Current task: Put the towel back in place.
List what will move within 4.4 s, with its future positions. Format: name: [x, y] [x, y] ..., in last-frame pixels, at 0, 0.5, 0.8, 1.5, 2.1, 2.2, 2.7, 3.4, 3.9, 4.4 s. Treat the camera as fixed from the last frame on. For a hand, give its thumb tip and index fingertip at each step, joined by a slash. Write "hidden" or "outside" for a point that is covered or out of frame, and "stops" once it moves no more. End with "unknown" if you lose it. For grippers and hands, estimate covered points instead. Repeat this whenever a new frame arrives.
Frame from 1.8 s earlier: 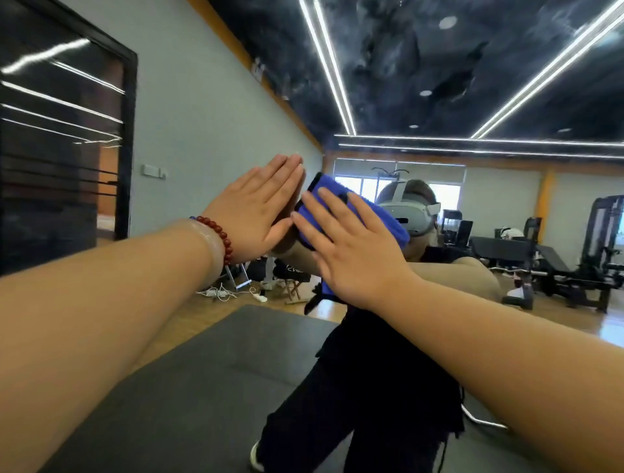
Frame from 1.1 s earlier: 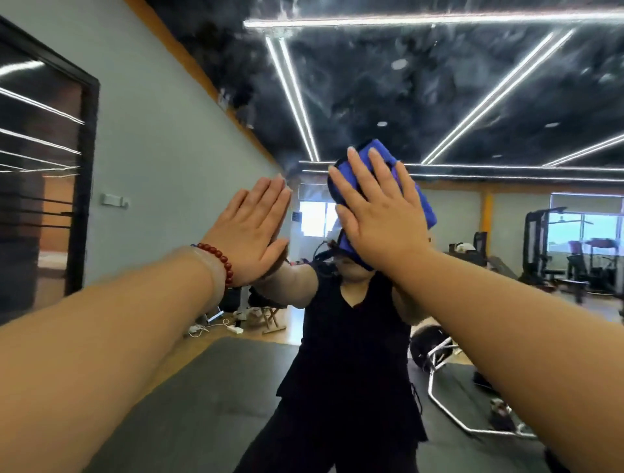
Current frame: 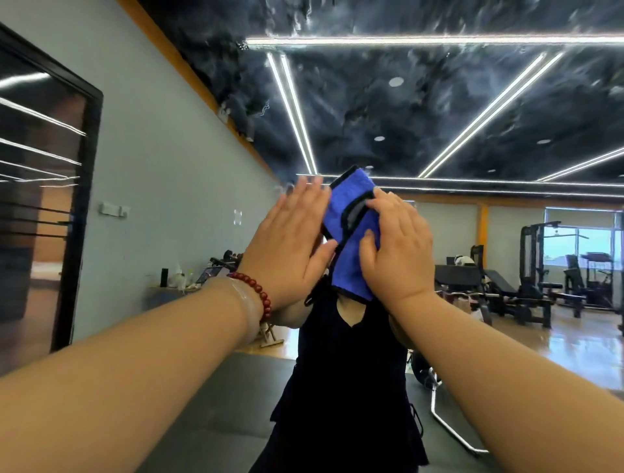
blue towel with black trim: [355, 232] [328, 211] [317, 200] [280, 208] [227, 206] [264, 236] [197, 205] [200, 216] [170, 212] [94, 199]
left hand: [333, 238]/[323, 183] [326, 222]/[304, 188] [340, 195]/[329, 163] [287, 212]/[294, 188] [249, 205]/[235, 168] [283, 255]/[291, 215] [228, 221]/[221, 180] [220, 232]/[229, 195] [190, 230]/[202, 197] [118, 197]/[113, 159]
right hand: [372, 232]/[370, 201] [369, 228]/[385, 193] [362, 232]/[373, 194] [364, 233]/[370, 203] [345, 232]/[343, 202] [345, 235]/[341, 203] [236, 228]/[245, 190] [229, 233]/[249, 193] [225, 236]/[249, 194] [130, 228]/[141, 186]

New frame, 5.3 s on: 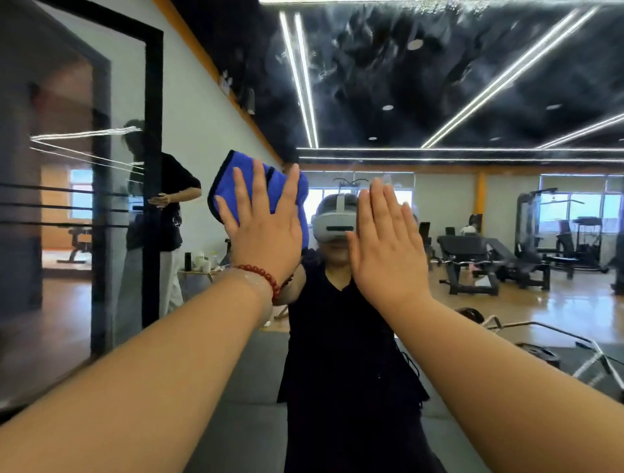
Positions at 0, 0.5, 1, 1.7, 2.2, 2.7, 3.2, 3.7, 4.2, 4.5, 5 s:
blue towel with black trim: [261, 202] [182, 202] [156, 198] [180, 193] [190, 200] [175, 197] [108, 200] [119, 203] [46, 209] [13, 201] [15, 196]
left hand: [290, 207]/[290, 166] [209, 203]/[201, 161] [182, 199]/[177, 159] [214, 206]/[217, 172] [216, 209]/[216, 175] [199, 209]/[202, 173] [136, 195]/[128, 160] [157, 205]/[151, 167] [88, 218]/[81, 179] [53, 199]/[45, 163] [48, 205]/[53, 170]
right hand: [351, 228]/[367, 187] [224, 224]/[220, 175] [206, 235]/[230, 188] [214, 236]/[233, 187] [212, 242]/[234, 187] [210, 244]/[235, 189] [203, 243]/[233, 189] [167, 242]/[182, 196] [70, 223]/[81, 175] [44, 221]/[56, 176] [54, 237]/[77, 188]

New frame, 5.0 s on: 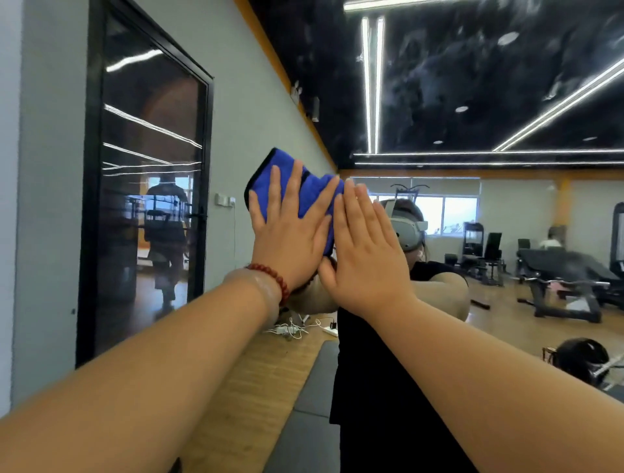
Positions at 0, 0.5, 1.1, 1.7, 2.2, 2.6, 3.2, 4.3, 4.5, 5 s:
blue towel with black trim: [294, 201] [303, 176] [303, 200] [250, 205] [172, 191] [127, 195] [122, 199] [161, 208] [167, 168] [163, 163]
left hand: [329, 211]/[330, 173] [334, 189]/[336, 154] [328, 207]/[325, 171] [279, 216]/[278, 179] [203, 189]/[191, 153] [148, 185]/[140, 154] [145, 196]/[130, 161] [111, 198]/[102, 166] [110, 193]/[101, 165] [130, 185]/[123, 159]
right hand: [324, 246]/[343, 193] [329, 241]/[346, 190] [333, 245]/[344, 191] [291, 224]/[289, 177] [205, 206]/[200, 160] [166, 205]/[161, 161] [151, 214]/[152, 178] [160, 223]/[142, 208] [165, 189]/[134, 166] [157, 188]/[125, 159]

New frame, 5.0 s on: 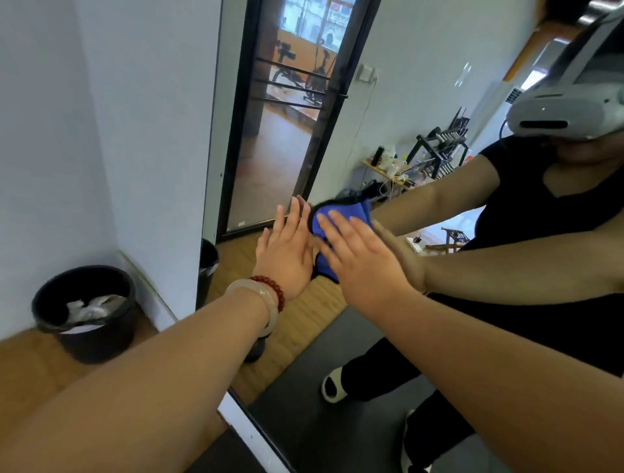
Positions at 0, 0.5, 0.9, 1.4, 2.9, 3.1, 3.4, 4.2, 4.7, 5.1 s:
blue towel with black trim: [342, 237] [325, 257] [320, 247] [323, 279] [239, 191] [226, 176] [233, 171] [249, 178] [288, 198] [347, 234]
left hand: [306, 241]/[304, 200] [288, 241]/[294, 198] [278, 243]/[289, 194] [272, 242]/[290, 197] [209, 153]/[225, 122] [198, 142]/[215, 122] [197, 138]/[217, 122] [211, 150]/[219, 124] [240, 191]/[249, 164] [277, 214]/[295, 178]
right hand: [329, 266]/[309, 227] [323, 284]/[295, 250] [314, 271]/[292, 234] [313, 302]/[308, 261] [225, 212]/[226, 171] [220, 199]/[218, 156] [222, 195]/[220, 151] [240, 205]/[242, 164] [267, 210]/[280, 180] [320, 235]/[351, 210]

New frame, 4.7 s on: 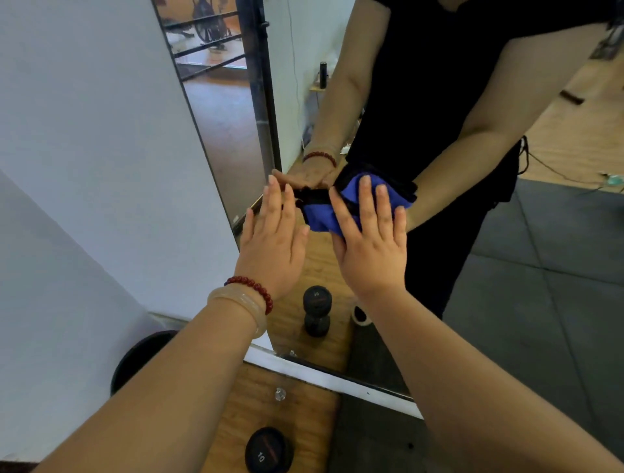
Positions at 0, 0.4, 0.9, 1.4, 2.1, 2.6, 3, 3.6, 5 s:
blue towel with black trim: [357, 201] [453, 210] [590, 232] [588, 243] [443, 200] [325, 209] [260, 221] [264, 228] [274, 263]
left hand: [301, 222]/[288, 184] [373, 231]/[371, 179] [510, 261]/[516, 206] [520, 274]/[504, 221] [404, 254]/[389, 208] [336, 221]/[311, 189] [264, 215]/[221, 196] [269, 216]/[239, 205] [262, 256]/[239, 251]
right hand: [336, 224]/[340, 185] [417, 224]/[447, 182] [535, 243]/[590, 206] [545, 266]/[579, 220] [442, 215]/[429, 161] [339, 200]/[328, 135] [281, 205]/[250, 164] [276, 204]/[253, 166] [297, 246]/[275, 212]

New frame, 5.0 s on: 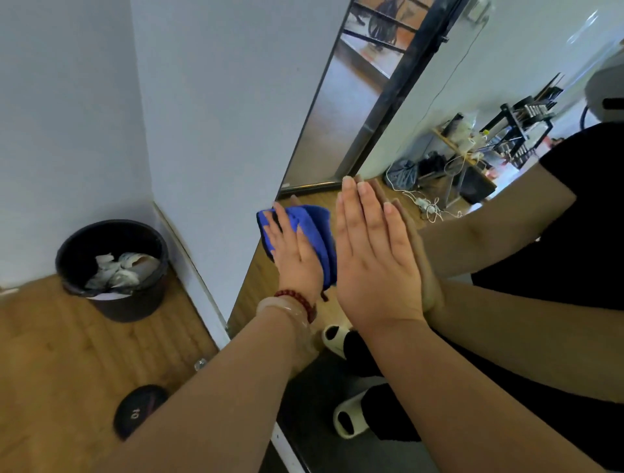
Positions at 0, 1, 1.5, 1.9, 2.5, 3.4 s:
blue towel with black trim: [297, 244] [317, 278] [385, 313] [417, 319] [482, 437] outside
left hand: [293, 227]/[273, 203] [321, 260]/[287, 238] [396, 288]/[354, 260] [436, 302]/[392, 263] [493, 412]/[449, 375] [553, 466]/[530, 443]
right hand: [351, 242]/[354, 183] [383, 293]/[382, 234] [503, 359]/[502, 286] [507, 361]/[516, 288] [595, 445]/outside outside

